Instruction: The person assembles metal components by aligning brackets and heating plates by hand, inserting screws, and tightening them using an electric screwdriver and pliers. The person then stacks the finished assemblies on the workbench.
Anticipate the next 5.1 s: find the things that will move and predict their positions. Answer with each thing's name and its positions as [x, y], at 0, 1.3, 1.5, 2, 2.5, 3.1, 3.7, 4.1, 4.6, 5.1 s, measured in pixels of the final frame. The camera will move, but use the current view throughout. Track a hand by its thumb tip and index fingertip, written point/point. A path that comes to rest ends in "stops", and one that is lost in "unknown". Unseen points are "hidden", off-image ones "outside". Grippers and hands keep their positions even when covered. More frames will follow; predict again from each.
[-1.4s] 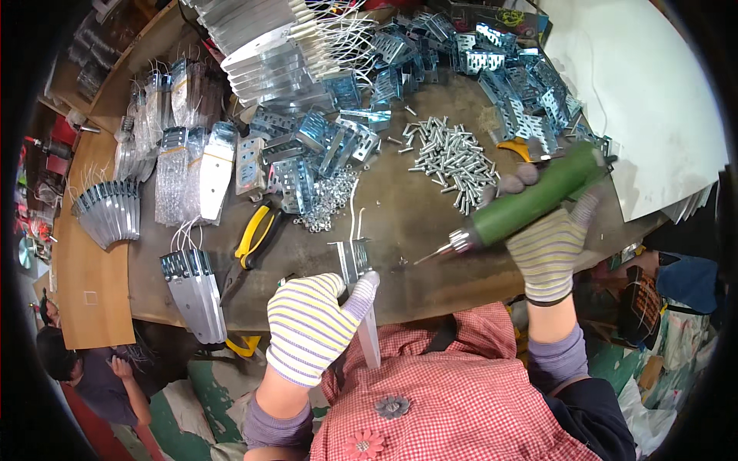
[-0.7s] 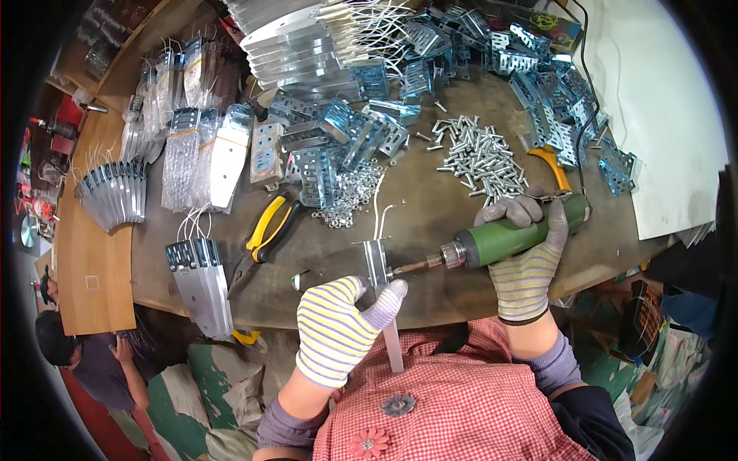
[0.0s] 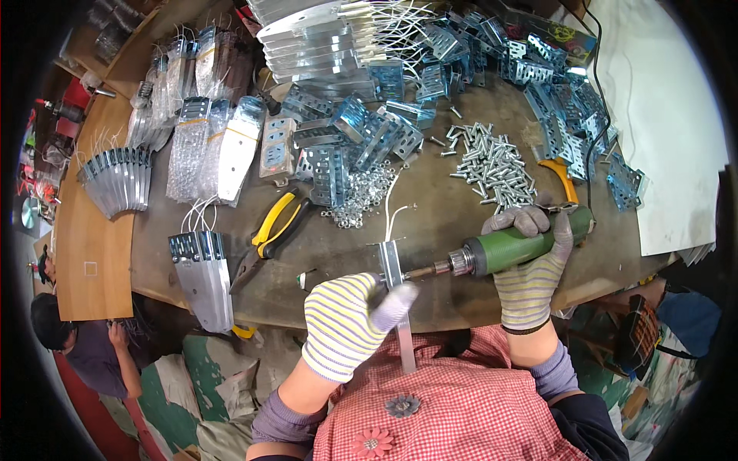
green electric screwdriver: [515, 244] [508, 243] [509, 242] [507, 244] [506, 243] [504, 243] [508, 242] [505, 241] [506, 238] [519, 293]
yellow and black pliers: [268, 239] [268, 239] [268, 239] [268, 239] [281, 216] [283, 265] [292, 247] [287, 247] [277, 198] [265, 243]
heating plate with bracket attached: [399, 302] [392, 304] [394, 303] [393, 305] [390, 306] [388, 305] [397, 309] [395, 306] [389, 299] [369, 319]
left hand: [408, 287]/[365, 312] [352, 280]/[347, 269] [370, 288]/[360, 275] [369, 287]/[360, 276] [291, 240]/[278, 219] [311, 265]/[257, 148] [357, 225]/[325, 158] [362, 229]/[326, 169] [281, 212]/[275, 197] [337, 296]/[350, 259]
right hand: [565, 215]/[549, 195] [561, 211]/[541, 190] [562, 210]/[542, 192] [561, 210]/[543, 198] [558, 209]/[539, 188] [554, 208]/[537, 193] [549, 211]/[540, 201] [543, 205]/[532, 204] [548, 206]/[526, 180] [598, 288]/[570, 207]

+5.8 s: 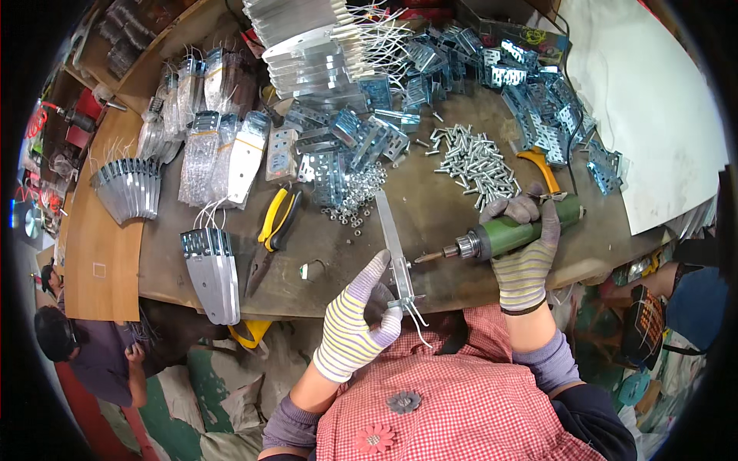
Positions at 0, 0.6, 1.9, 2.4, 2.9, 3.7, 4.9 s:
yellow and black pliers: [272, 236] [272, 236] [272, 236] [281, 206] [321, 247] [337, 220] [274, 233]
heating plate with bracket attached: [397, 256] [395, 255] [391, 257] [387, 255] [386, 256] [406, 290] [392, 268]
left hand: [388, 308]/[383, 255] [387, 303]/[375, 255] [386, 280]/[382, 269] [288, 225]/[273, 211] [367, 249]/[301, 159] [400, 215]/[371, 149] [368, 247]/[391, 217]
right hand: [551, 203]/[542, 189] [548, 205]/[537, 185] [546, 206]/[537, 189] [544, 204]/[529, 181] [539, 203]/[529, 183] [537, 202]/[535, 212] [548, 199]/[525, 182]

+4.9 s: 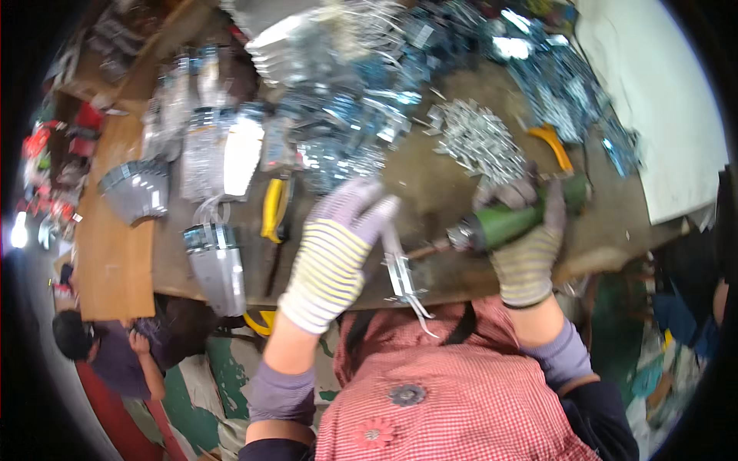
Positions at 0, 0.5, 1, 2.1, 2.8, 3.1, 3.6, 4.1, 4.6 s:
green electric screwdriver: [515, 219] [633, 172] [612, 146] hidden hidden [611, 173] stops
heating plate with bracket attached: [395, 256] [218, 247] [210, 252] [229, 248] stops
heating plate with white wires: hidden hidden hidden hidden hidden [334, 73] [403, 211] stops
perforated blue metal bracket: hidden hidden hidden hidden [442, 152] [435, 216] [446, 234] [439, 244] [444, 238]
left hand: [364, 237]/[387, 205] [232, 268]/[243, 237] [224, 263]/[177, 255] [360, 33]/[328, 23] [313, 17]/[303, 20] [296, 61]/[307, 62] [382, 209]/[378, 187] [386, 213]/[384, 190] [382, 221]/[394, 195]
right hand: [560, 183]/[535, 164] [651, 176]/[614, 144] [616, 173]/[623, 133] [475, 75]/[473, 58] [458, 156]/[448, 117] [447, 234]/[437, 187] [441, 237]/[432, 189] [436, 250]/[432, 197] [434, 244]/[436, 199]

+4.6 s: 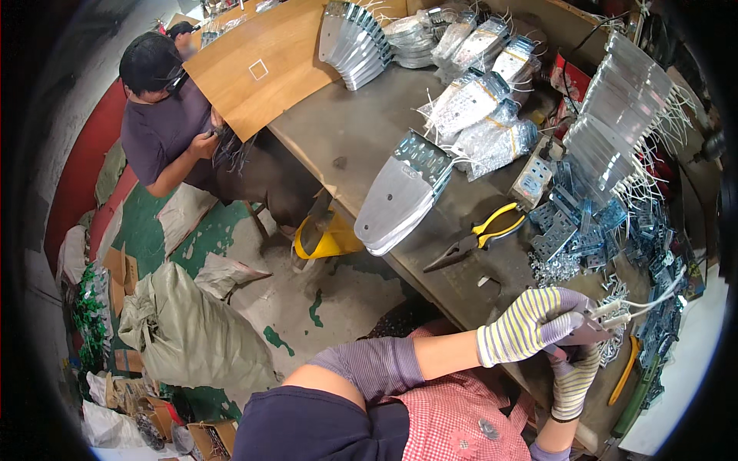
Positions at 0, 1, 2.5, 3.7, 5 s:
heating plate with white wires: [585, 328] [567, 321] [535, 365] [520, 340] [518, 348]
perforated blue metal bracket: [556, 352] [542, 348] [559, 337] [542, 311] [543, 315]
left hand: [576, 320]/[584, 309] [555, 307]/[559, 284] [541, 359]/[539, 350] [527, 314]/[525, 321] [528, 323]/[518, 334]
right hand: [552, 351]/[572, 324] [538, 355]/[554, 328] [574, 351]/[575, 334] [599, 330]/[604, 311] [550, 351]/[559, 344]

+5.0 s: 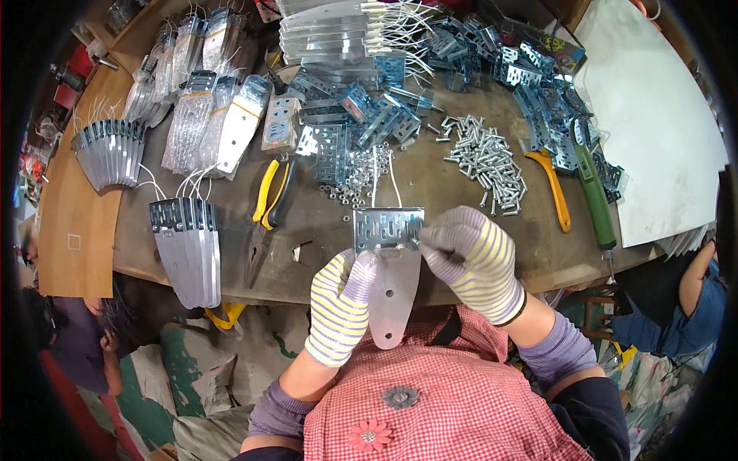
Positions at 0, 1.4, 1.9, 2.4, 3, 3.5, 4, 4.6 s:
green electric screwdriver: [595, 196] [595, 196] [595, 196] [590, 184] [525, 226] [520, 228] [512, 224] [513, 222]
heating plate with white wires: [390, 278] [399, 293] [403, 283] [394, 276] [401, 270] [402, 271] stops
perforated blue metal bracket: [387, 228] [390, 232] [408, 240] [407, 233] [401, 229] [399, 229] [396, 232] [392, 234]
left hand: [371, 252]/[382, 262] [390, 264]/[399, 261] [388, 261]/[397, 261] [395, 253]/[376, 265] [400, 252]/[388, 187] [415, 257]/[390, 196] [418, 257]/[386, 200] [332, 238]/[339, 215]
right hand: [424, 256]/[424, 244] [401, 256]/[387, 232] [435, 252]/[413, 221] [591, 216]/[608, 186] [561, 203]/[547, 191] [550, 205]/[541, 185] [544, 200]/[534, 185] [547, 200]/[533, 176]

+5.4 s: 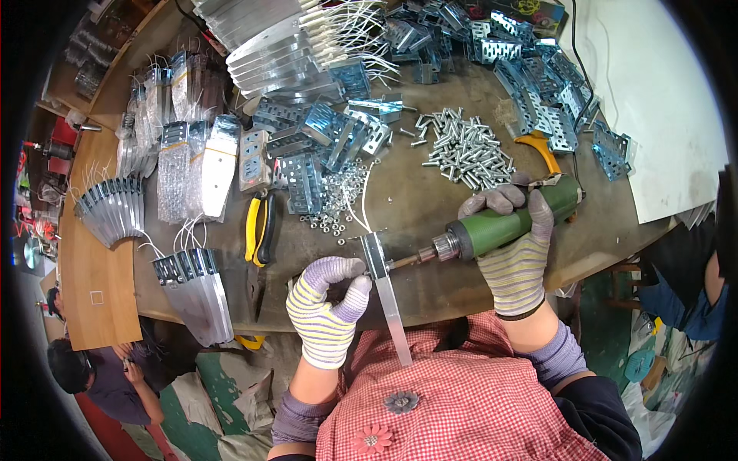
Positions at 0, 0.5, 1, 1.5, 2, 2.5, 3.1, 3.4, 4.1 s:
green electric screwdriver: [505, 224] [509, 225] [508, 226] [510, 225] [517, 218] [507, 212] [516, 214] [513, 229] [538, 220]
yellow and black pliers: [257, 250] [260, 220] [250, 243] [289, 250] [353, 200] [292, 190] [252, 260] stops
heating plate with white wires: [387, 297] [387, 299] [385, 298] [396, 300] [415, 325] [440, 271] [425, 267] [410, 288] [394, 265]
perforated blue metal bracket: [375, 255] [373, 255] [373, 252] [383, 251] hidden hidden [418, 221] [399, 248] [420, 290]
left hand: [365, 279]/[352, 267] [274, 237]/[257, 226] [302, 250]/[233, 165] [357, 234]/[343, 190] [407, 198]/[403, 165] [358, 192]/[303, 141] [369, 204]/[372, 206] [374, 230]/[387, 229] [416, 318]/[408, 266]
right hand: [542, 193]/[527, 178] [540, 194]/[521, 169] [535, 194]/[518, 169] [535, 192]/[524, 184] [547, 187]/[546, 194] [552, 174]/[533, 181] [551, 180]/[536, 179] [559, 221]/[534, 178] [572, 183]/[546, 175]

